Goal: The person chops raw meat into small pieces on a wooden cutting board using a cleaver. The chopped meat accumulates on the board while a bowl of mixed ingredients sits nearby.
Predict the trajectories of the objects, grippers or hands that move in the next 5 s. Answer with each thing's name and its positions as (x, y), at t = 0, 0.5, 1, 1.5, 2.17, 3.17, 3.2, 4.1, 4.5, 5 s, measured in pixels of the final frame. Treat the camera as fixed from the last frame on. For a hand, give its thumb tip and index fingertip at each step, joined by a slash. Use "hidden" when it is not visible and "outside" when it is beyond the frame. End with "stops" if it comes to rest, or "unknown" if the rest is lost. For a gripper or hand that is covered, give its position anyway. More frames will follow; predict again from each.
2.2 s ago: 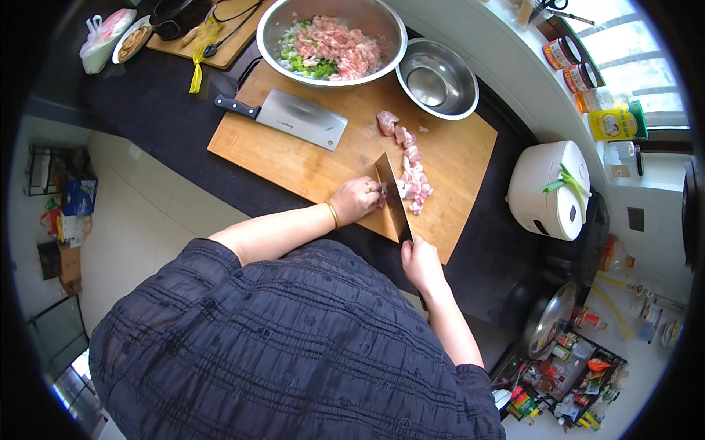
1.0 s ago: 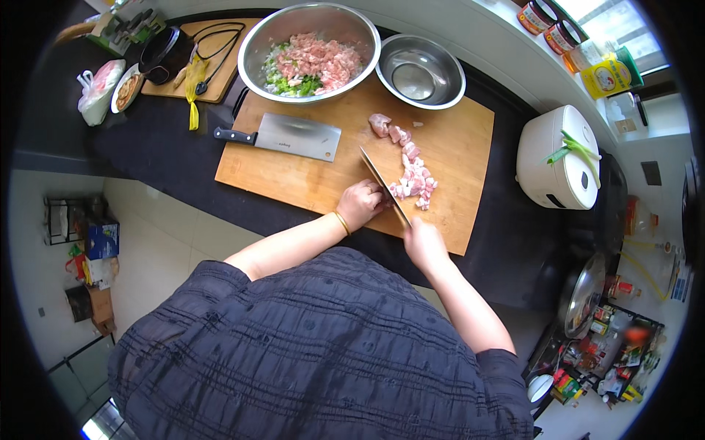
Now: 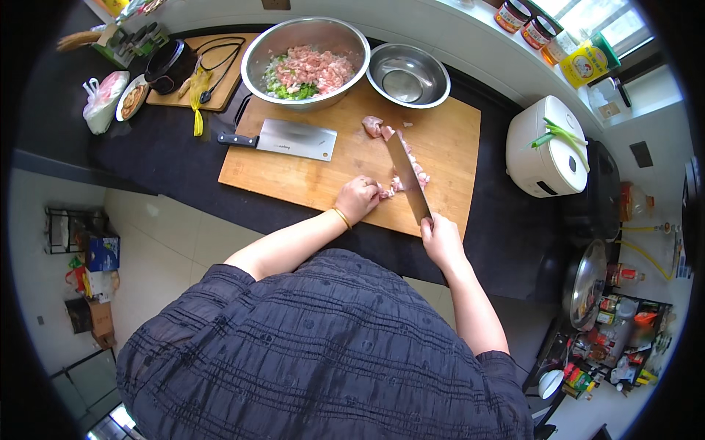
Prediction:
cleaver with dark brown handle: (411, 183) (397, 203) (384, 187) (396, 202) (374, 171) (406, 173) (402, 172) (389, 196) (375, 172) (370, 166)
right hand: (423, 221)/(425, 224) (419, 238)/(423, 242) (408, 218)/(413, 222) (418, 233)/(423, 236) (397, 206)/(402, 208) (413, 211)/(414, 213) (413, 212)/(414, 214) (405, 231)/(409, 237) (392, 210)/(397, 213) (389, 205)/(394, 208)

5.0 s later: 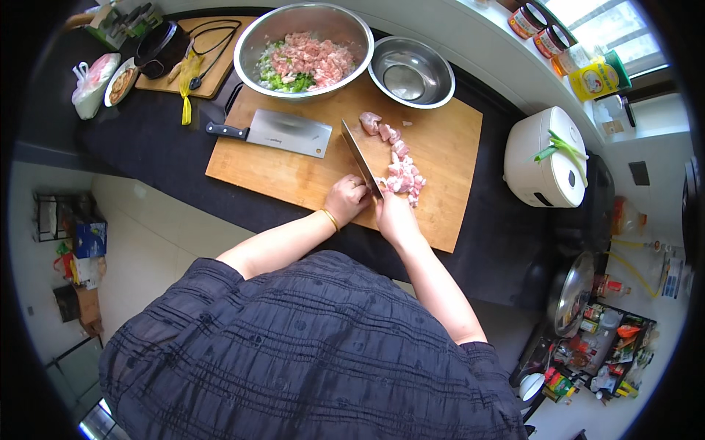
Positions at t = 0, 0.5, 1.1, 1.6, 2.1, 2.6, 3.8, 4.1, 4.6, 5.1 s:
cleaver with dark brown handle: (363, 164) (377, 163) (403, 190) (426, 200) (427, 203) (432, 213) (386, 200) (386, 198) (364, 160) (390, 209)
pink chunk of raw meat: (400, 148) (400, 148) (400, 148) (400, 148) (400, 148) (383, 153) (368, 192) stops
left hand: (369, 196)/(366, 193) (368, 194)/(364, 192) (378, 178)/(373, 171) (383, 176)/(381, 167) (379, 166)/(383, 154) (376, 165)/(377, 157) (363, 199)/(365, 196) stops
right hand: (381, 205)/(386, 208) (392, 212)/(396, 215) (411, 231)/(413, 236) (425, 240)/(426, 247) (427, 245)/(428, 253) (428, 251)/(428, 261) (400, 238)/(403, 242) (401, 237)/(405, 243) (380, 198)/(385, 202) (403, 240)/(406, 241)

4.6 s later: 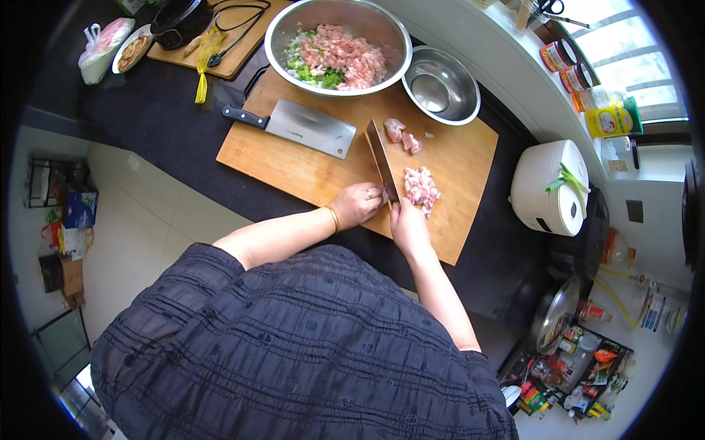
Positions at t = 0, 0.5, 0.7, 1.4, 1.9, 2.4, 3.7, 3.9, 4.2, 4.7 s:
cleaver with dark brown handle: (383, 165) (402, 217) (386, 168) (400, 208) (385, 177) (380, 170) (394, 205) (384, 179) (395, 210) (392, 212)
right hand: (395, 205)/(399, 210) (412, 249)/(414, 250) (398, 210)/(402, 212) (413, 247)/(416, 250) (402, 220)/(405, 223) (394, 211)/(396, 214) (406, 243)/(410, 246) (395, 219)/(398, 222) (405, 245)/(407, 246) (402, 245)/(404, 246)

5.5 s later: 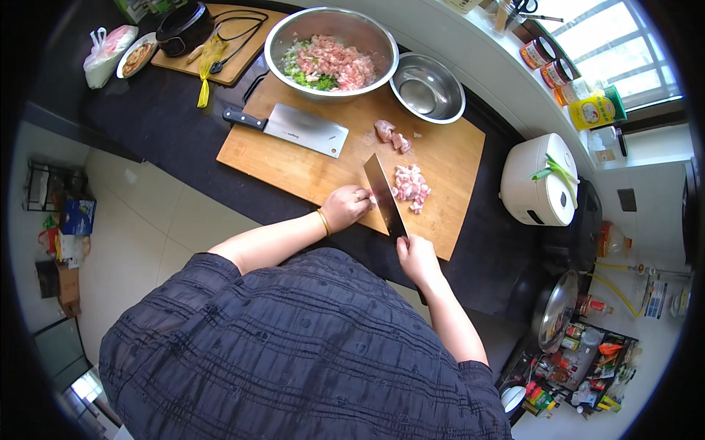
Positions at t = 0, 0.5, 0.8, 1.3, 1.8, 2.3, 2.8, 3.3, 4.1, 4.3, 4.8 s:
cleaver with dark brown handle: (387, 199) (375, 184) (383, 203) (363, 167) (385, 212) (383, 207) (365, 175) (373, 191) (395, 194) (384, 203) (378, 202)
right hand: (399, 239)/(402, 243) (388, 220)/(391, 224) (398, 238)/(400, 239) (381, 205)/(385, 207) (401, 250)/(404, 250) (400, 244)/(404, 247) (382, 213)/(385, 216) (389, 228)/(392, 229) (405, 232)/(406, 235) (398, 242)/(400, 246) (396, 238)/(399, 241)

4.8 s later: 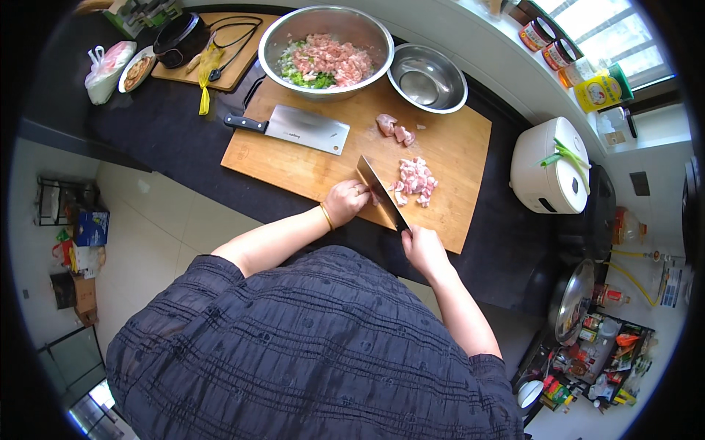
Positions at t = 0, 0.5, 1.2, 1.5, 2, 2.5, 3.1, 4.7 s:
cleaver with dark brown handle: (384, 197) (370, 170) (388, 186) (402, 186) (432, 197) (440, 204) (435, 204) (388, 197)
pink chunk of raw meat: (372, 198) (371, 194) (375, 189) (383, 184) hidden hidden hidden hidden
large chunk of raw meat: (386, 124) (386, 124) (386, 124) (386, 124) (386, 124) (387, 126) (381, 182) (369, 192)
left hand: (366, 200)/(368, 198) (370, 200)/(368, 196) (369, 193)/(368, 187) (380, 188)/(377, 185) (373, 196)/(369, 190) (385, 126)/(391, 115) (375, 191)/(376, 187) (363, 204)/(368, 194)
right hand: (405, 233)/(408, 237) (390, 206)/(395, 207) (403, 224)/(405, 228) (412, 223)/(412, 226) (434, 230)/(433, 234) (437, 244)/(439, 254) (432, 247)/(433, 257) (407, 233)/(412, 239)

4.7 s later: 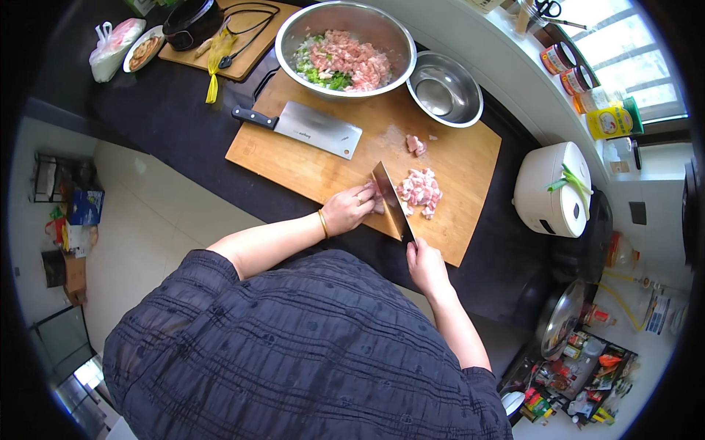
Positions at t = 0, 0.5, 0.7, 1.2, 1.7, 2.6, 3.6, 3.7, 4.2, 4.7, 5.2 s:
cleaver with dark brown handle: (394, 206) (377, 172) (393, 186) (394, 209) (380, 176) (401, 196) (383, 197) (378, 182) (376, 179) (414, 189) (407, 204)
left hand: (369, 211)/(375, 201) (371, 212)/(380, 203) (370, 209)/(380, 200) (375, 209)/(376, 202) (375, 206)/(376, 200) (371, 207)/(376, 198) (371, 206)/(369, 201) (372, 207)/(371, 201) (371, 206)/(369, 200) (385, 194)/(386, 189) (385, 196)/(386, 190)
right hand: (410, 244)/(414, 249) (391, 207)/(397, 212) (405, 221)/(408, 221) (407, 247)/(409, 250) (392, 214)/(397, 219) (412, 236)/(415, 240) (395, 236)/(400, 240) (387, 219)/(391, 224) (387, 218)/(391, 225) (419, 227)/(418, 231) (421, 240)/(422, 244)

